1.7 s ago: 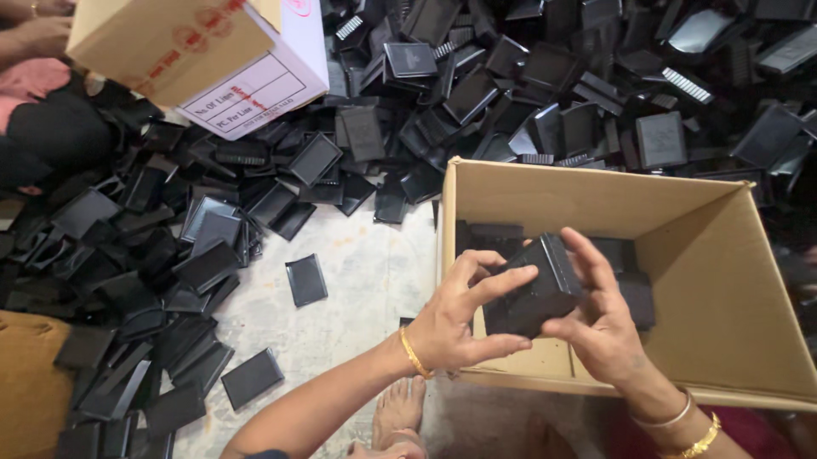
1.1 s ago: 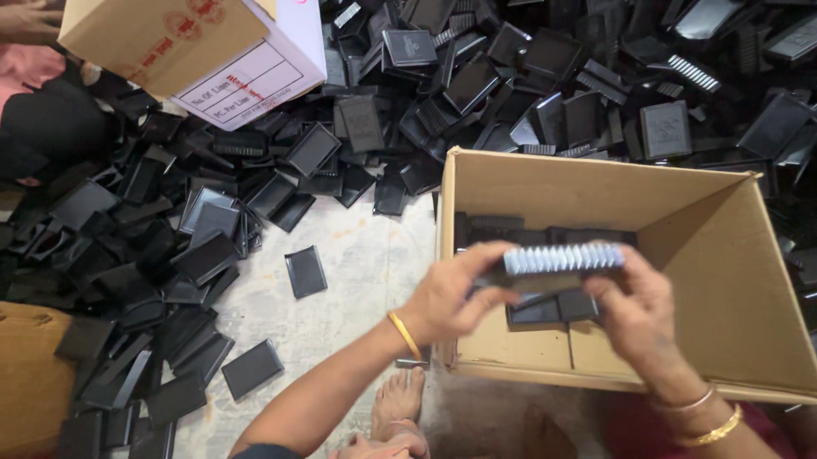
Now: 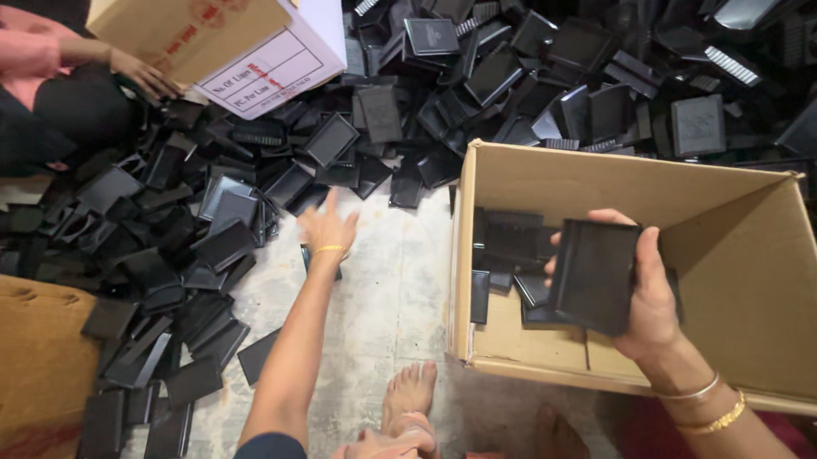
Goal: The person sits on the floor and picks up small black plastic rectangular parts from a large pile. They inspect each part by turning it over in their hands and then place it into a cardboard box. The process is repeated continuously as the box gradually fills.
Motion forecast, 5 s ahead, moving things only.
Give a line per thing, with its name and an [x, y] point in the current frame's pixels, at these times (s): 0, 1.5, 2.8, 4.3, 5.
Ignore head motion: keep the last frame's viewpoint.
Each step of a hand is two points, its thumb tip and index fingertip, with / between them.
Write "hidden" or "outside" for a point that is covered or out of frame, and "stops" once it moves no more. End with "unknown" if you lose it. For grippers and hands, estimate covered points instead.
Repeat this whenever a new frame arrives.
black plastic case base: [596, 277] [568, 271] hidden hidden hidden
black plastic case lid: [313, 260] [567, 262] hidden hidden hidden
black plastic case base: hidden hidden [615, 234] [632, 304] [543, 278]
black plastic case lid: hidden hidden [375, 255] [375, 255] [444, 214]
left hand: [361, 212]/[334, 183] [525, 288]/[527, 248] [456, 131]/[447, 114] [368, 277]/[364, 248] [437, 245]/[421, 198]
right hand: [656, 229]/[590, 216] [582, 282]/[580, 245] [655, 209]/[632, 175] [664, 265]/[616, 232] [556, 301]/[566, 216]

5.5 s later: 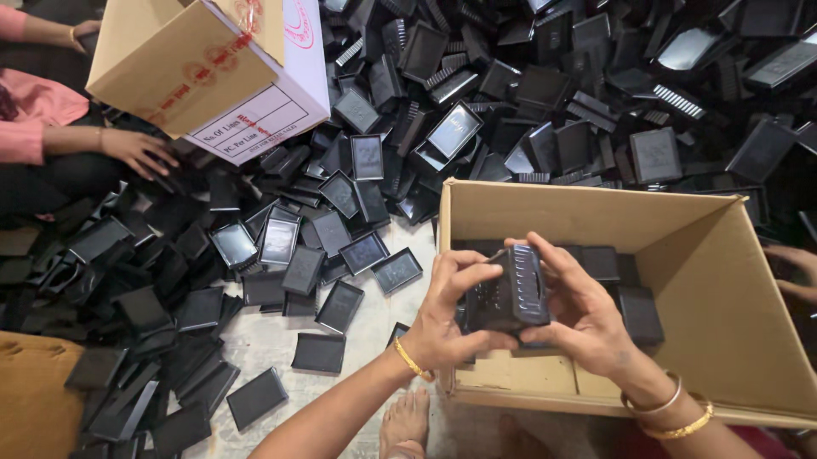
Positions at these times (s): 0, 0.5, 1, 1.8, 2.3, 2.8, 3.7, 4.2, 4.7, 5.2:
black plastic case lid: [502, 293] [531, 277] hidden hidden hidden hidden hidden hidden hidden hidden
black plastic case base: [397, 270] [397, 270] [397, 270] [599, 253] [577, 272] [535, 270] [527, 292] [514, 280] hidden hidden
black plastic case lid: [318, 352] [318, 352] [318, 352] [318, 352] [348, 332] [494, 302] [509, 274] [500, 269] hidden hidden
black plastic case half: [400, 337] [400, 337] [400, 337] [400, 337] [400, 337] [400, 337] [400, 337] [398, 323] [397, 314] [420, 285]
left hand: [509, 344]/[494, 270] [501, 309]/[500, 270] [388, 288]/[383, 259] [408, 303]/[398, 293] [359, 349]/[362, 303] [500, 355]/[483, 294] [497, 355]/[486, 279] [461, 316]/[457, 274] [410, 332]/[385, 300] [408, 269]/[396, 243]
right hand: [524, 340]/[533, 238] [562, 299]/[552, 257] [554, 289]/[575, 222] [637, 256]/[624, 200] [613, 261]/[594, 211] [557, 330]/[554, 239] [553, 289]/[568, 230] [555, 286]/[557, 253] [542, 287]/[543, 245] [527, 309]/[537, 234]

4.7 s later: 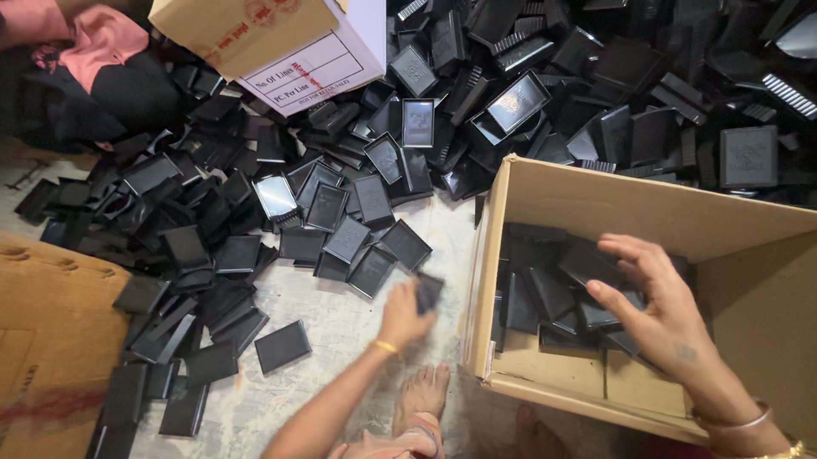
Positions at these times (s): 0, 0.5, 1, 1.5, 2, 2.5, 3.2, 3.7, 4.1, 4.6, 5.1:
black plastic case half: [428, 291] [462, 267] [516, 349] stops
black plastic case base: [301, 244] [301, 244] [300, 242] [383, 217] [629, 281] [590, 280] [634, 283] [605, 290] [588, 290] hidden hidden
black plastic case lid: hidden hidden hidden hidden hidden [404, 200] [566, 269] [579, 270] [578, 280] hidden hidden
black plastic case base: hidden hidden hidden hidden hidden hidden [372, 258] [372, 258] [372, 258] [367, 253] [522, 233]
left hand: [438, 310]/[416, 275] [448, 248]/[439, 220] [323, 248]/[307, 232] [378, 237]/[380, 222] [397, 193]/[401, 188] [429, 221]/[405, 173] [545, 319]/[555, 260] [556, 337]/[573, 270] [533, 312]/[535, 269] [392, 265]/[368, 245] [489, 288]/[488, 282]
right hand: [595, 289]/[603, 244] [580, 312]/[607, 233] [567, 302]/[553, 273] [570, 294]/[560, 260] [720, 242]/[632, 209] [650, 253]/[608, 222] [597, 324]/[638, 232] [621, 311]/[665, 230] [605, 293]/[607, 263] [596, 288]/[613, 242] [626, 258]/[590, 216]

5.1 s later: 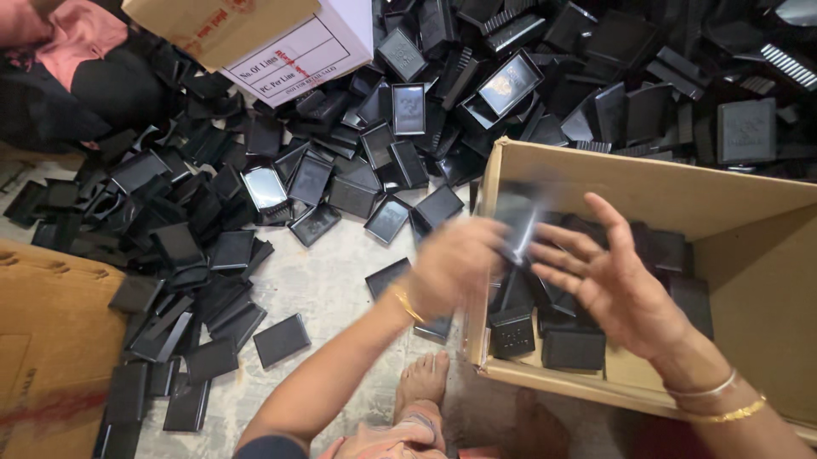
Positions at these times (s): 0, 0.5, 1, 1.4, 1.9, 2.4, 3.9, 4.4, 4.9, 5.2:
black plastic case base: [434, 324] [434, 324] [434, 324] [434, 324] [434, 324] [422, 266] [612, 280] [662, 308] [675, 310] [646, 300]
black plastic case base: [517, 219] [610, 269] [570, 269] [579, 281] [631, 212] hidden hidden hidden hidden hidden
black plastic case lid: [388, 279] [387, 274] [540, 265] [560, 275] [630, 203] hidden hidden hidden hidden hidden
black plastic case half: hidden hidden hidden hidden hidden hidden [360, 286] [360, 286] [361, 294] [361, 198]
left hand: [486, 276]/[485, 270] [409, 290]/[413, 266] [528, 311]/[516, 238] [549, 343]/[557, 256] [456, 249]/[455, 223] [440, 284]/[419, 239] [368, 223]/[323, 210] [288, 440]/[249, 428] [358, 276]/[346, 271] [371, 197]/[353, 190]
right hand: [625, 241]/[588, 199] [648, 230]/[611, 206] [575, 294]/[598, 212] [601, 274]/[623, 210] [643, 243]/[674, 201] [605, 266]/[610, 224] [659, 305]/[658, 238] [700, 310]/[676, 244] [726, 308]/[688, 247] [681, 287]/[670, 247]

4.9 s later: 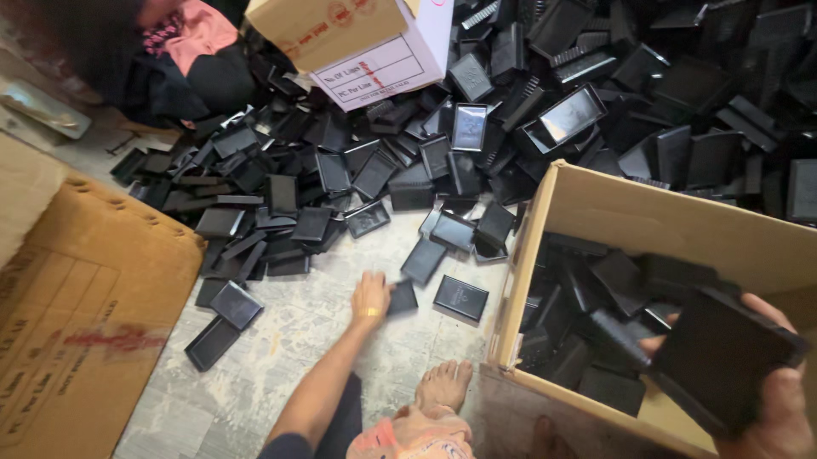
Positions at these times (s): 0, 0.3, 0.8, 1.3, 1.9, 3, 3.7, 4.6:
black plastic case base: [724, 362] [693, 347] [664, 335] [662, 335] [652, 312] [643, 324] [626, 309] hidden
black plastic case lid: hidden hidden hidden [470, 206] [598, 311] [593, 321] [621, 306] hidden
black plastic case half: [398, 298] [422, 205] hidden hidden hidden hidden hidden hidden
black plastic case lid: hidden hidden hidden hidden [464, 226] [464, 226] [464, 226] [434, 220]
left hand: [396, 283]/[384, 276] [424, 209]/[409, 200] [429, 198]/[428, 169] [473, 206]/[469, 189] [606, 372]/[625, 281] [601, 393]/[624, 296] [574, 327]/[578, 289] [440, 243]/[421, 204]
right hand: [780, 372]/[745, 306] [732, 344]/[724, 302] [693, 335]/[691, 299] [681, 346]/[684, 299] [622, 362]/[672, 283] [591, 382]/[664, 301] [646, 332]/[654, 301] [628, 317]/[633, 285]

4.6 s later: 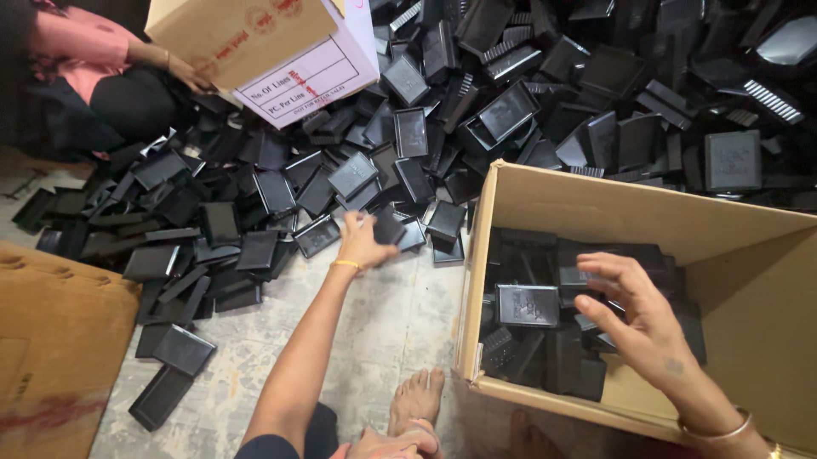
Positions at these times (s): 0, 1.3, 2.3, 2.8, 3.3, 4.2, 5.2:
black plastic case half: [527, 305] [600, 313] hidden hidden hidden hidden hidden
black plastic case lid: [387, 227] [574, 312] hidden hidden hidden hidden hidden
black plastic case base: hidden [422, 244] [406, 237] [657, 279] [619, 288] [579, 296] hidden
black plastic case lid: hidden hidden hidden [403, 238] [404, 270] [539, 306] hidden
left hand: [396, 249]/[372, 212] [564, 384]/[577, 285] [413, 260]/[405, 236] [493, 244]/[485, 213] [400, 287]/[394, 250] [524, 352]/[536, 281] [445, 271]/[458, 245]
right hand: [583, 304]/[583, 271] [563, 366]/[608, 254] [614, 302]/[630, 259] [654, 316]/[705, 235] [629, 307]/[643, 236] [566, 335]/[574, 259] [618, 287]/[664, 232]

